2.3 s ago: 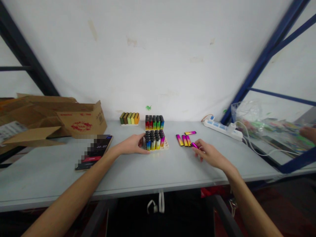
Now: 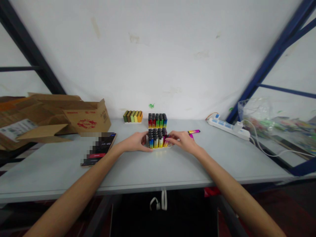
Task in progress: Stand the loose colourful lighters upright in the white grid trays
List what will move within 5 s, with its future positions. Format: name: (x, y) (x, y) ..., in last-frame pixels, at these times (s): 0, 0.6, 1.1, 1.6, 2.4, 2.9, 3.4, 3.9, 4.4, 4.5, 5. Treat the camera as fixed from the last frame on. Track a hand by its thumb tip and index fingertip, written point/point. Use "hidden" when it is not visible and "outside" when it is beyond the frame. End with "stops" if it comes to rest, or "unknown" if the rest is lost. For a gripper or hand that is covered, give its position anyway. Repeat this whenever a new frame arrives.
pink and yellow gradient lighter: hidden (192, 140) (188, 135) (185, 129) (177, 128) (171, 135) stops
pink and yellow gradient lighter: (188, 139) (188, 139) (188, 139) hidden hidden hidden hidden (186, 138) (184, 125) (187, 126) (191, 127)
right hand: (166, 140)/(168, 141) (190, 130)/(192, 130) (185, 128)/(185, 129) (179, 125)/(182, 133) (174, 129)/(173, 130) (171, 133)/(171, 134) (169, 139)/(168, 137) (184, 135)/(185, 134) (182, 125)/(181, 126) (182, 124)/(181, 127) (185, 125)/(188, 133)

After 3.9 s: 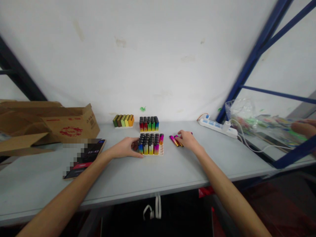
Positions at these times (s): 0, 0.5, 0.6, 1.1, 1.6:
pink and yellow gradient lighter: (179, 140) (176, 127) (178, 128) (182, 129) (172, 131)
right hand: (176, 137)/(178, 135) (173, 127)/(173, 128) (173, 126)/(172, 130) (177, 127)/(180, 135) (168, 131)/(168, 133)

